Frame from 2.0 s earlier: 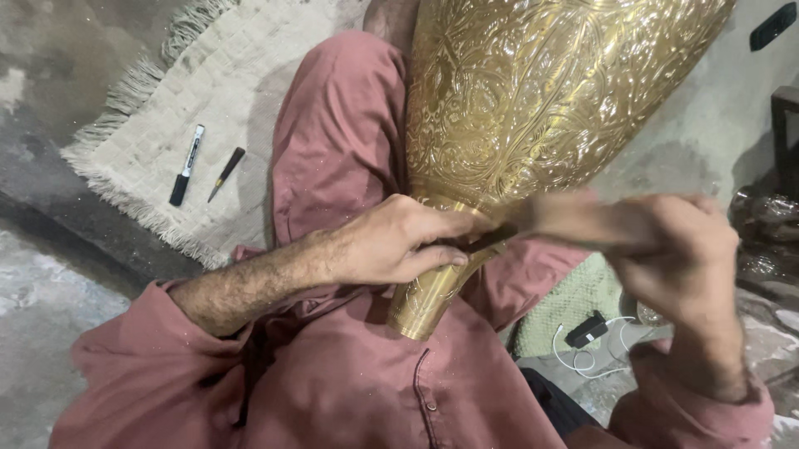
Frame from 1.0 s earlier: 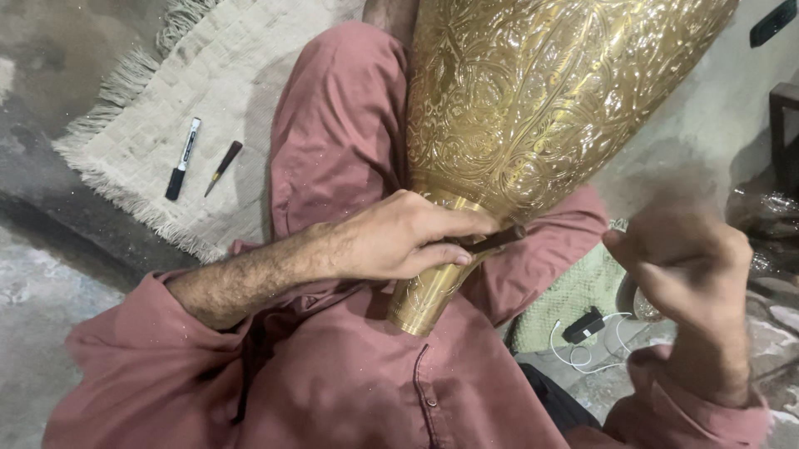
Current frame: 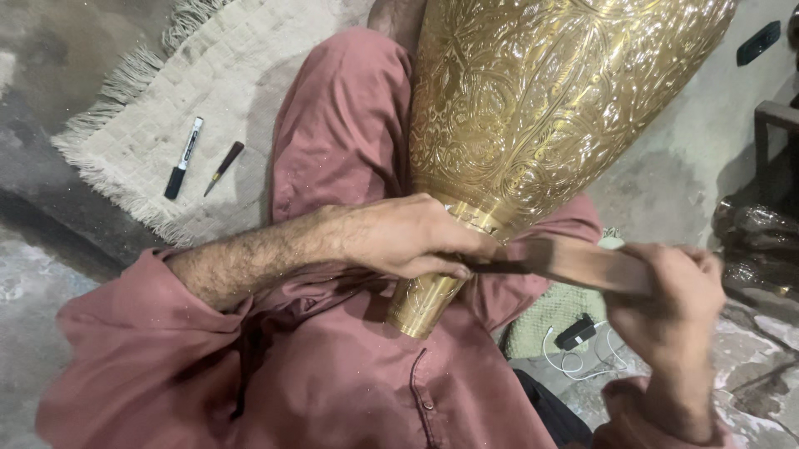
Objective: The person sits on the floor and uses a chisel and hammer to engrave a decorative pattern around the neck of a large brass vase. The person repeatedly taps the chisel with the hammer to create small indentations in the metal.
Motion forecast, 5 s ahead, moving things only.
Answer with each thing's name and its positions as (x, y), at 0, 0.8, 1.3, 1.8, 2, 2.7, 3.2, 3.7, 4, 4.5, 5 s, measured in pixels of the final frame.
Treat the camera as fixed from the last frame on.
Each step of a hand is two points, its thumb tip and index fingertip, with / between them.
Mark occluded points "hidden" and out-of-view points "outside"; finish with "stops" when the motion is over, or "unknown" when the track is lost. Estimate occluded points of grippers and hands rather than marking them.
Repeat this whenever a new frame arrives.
dark metal engraving chisel: (489, 266) (486, 311) (486, 254) (465, 238) (452, 232) (427, 244) (393, 266) (397, 273) (407, 256) (445, 245) (487, 266)
wooden stick mallet: (605, 268) (626, 329) (598, 240) (656, 229) (621, 199) (515, 180) (436, 181) (449, 206) (476, 201) (586, 209) (643, 249)
left hand: (469, 275)/(498, 267) (448, 293)/(497, 321) (458, 270)/(499, 248) (446, 259)/(474, 222) (438, 257)/(452, 220) (430, 270)/(427, 255) (420, 278)/(404, 254) (419, 280)/(414, 260) (419, 269)/(421, 249) (438, 270)/(444, 245) (457, 278)/(486, 257)
right hand: (603, 274)/(621, 257) (599, 305)/(626, 307) (601, 261)/(624, 247) (608, 266)/(620, 228) (614, 248)/(619, 205) (591, 202)/(594, 186) (539, 200)/(562, 178) (491, 185)/(504, 155) (537, 198)/(558, 185) (609, 242)/(606, 199) (606, 282)/(631, 252)

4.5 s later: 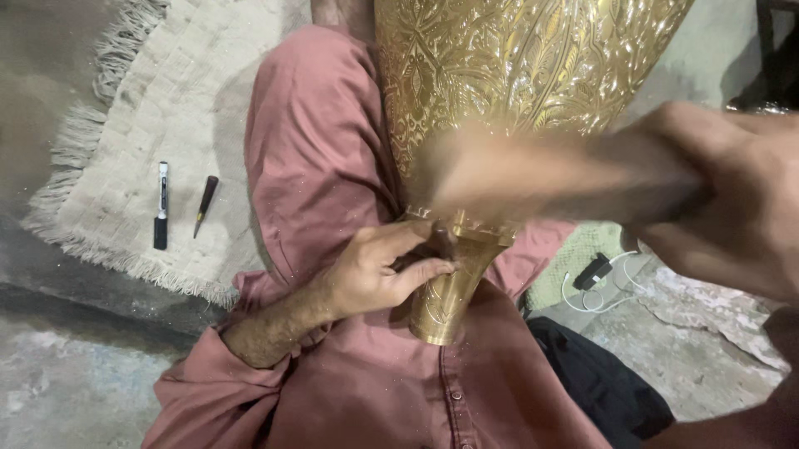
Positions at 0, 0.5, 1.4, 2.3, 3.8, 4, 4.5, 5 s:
dark metal engraving chisel: (444, 243) (493, 256) (501, 293) (484, 236) (479, 221) (474, 224) (462, 226) (461, 226)
wooden stick mallet: (587, 178) (653, 203) (621, 307) (707, 170) (722, 102) (667, 139) (676, 117) (580, 142)
left hand: (443, 270)/(444, 243) (464, 274)/(490, 247) (456, 280)/(515, 286) (465, 255)/(482, 215) (470, 249)/(474, 203) (466, 251)/(468, 208) (458, 258)/(454, 213) (452, 252)/(454, 202)
right hand: (617, 210)/(607, 165) (618, 244)/(641, 208) (602, 278)/(642, 257) (625, 222)/(637, 199) (616, 175)/(630, 170) (616, 183)/(625, 158) (630, 186)/(629, 159) (623, 166)/(641, 133)

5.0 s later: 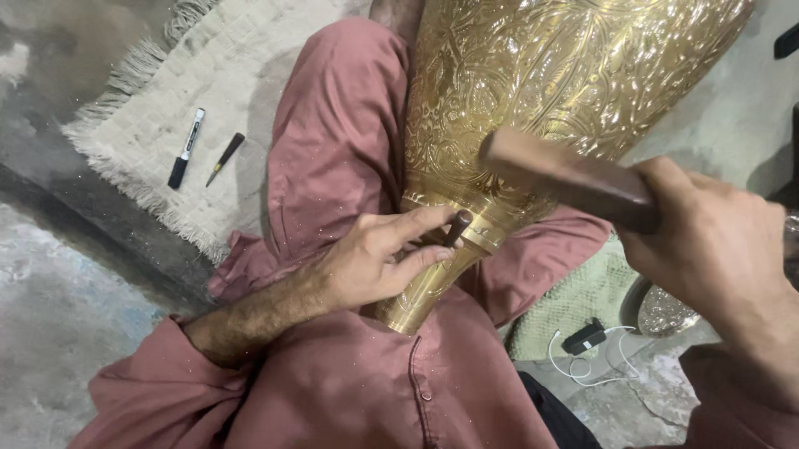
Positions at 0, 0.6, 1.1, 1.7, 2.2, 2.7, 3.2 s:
dark metal engraving chisel: (456, 229) (460, 234) (440, 238) (421, 247) (422, 261) (412, 266) (483, 258)
wooden stick mallet: (587, 183) (686, 156) (553, 206) (515, 178) (548, 199) (553, 231) (563, 253)
left hand: (442, 253)/(454, 204) (442, 259)/(455, 215) (434, 263)/(439, 219) (428, 268)/(424, 236) (431, 276)/(428, 247) (435, 276)/(442, 241) (466, 276)/(491, 242)
right hand: (623, 213)/(645, 186) (613, 234)/(627, 211) (603, 217)/(610, 190) (578, 211)/(607, 187) (600, 199)/(613, 185) (595, 240)/(608, 205) (583, 280)/(596, 245)

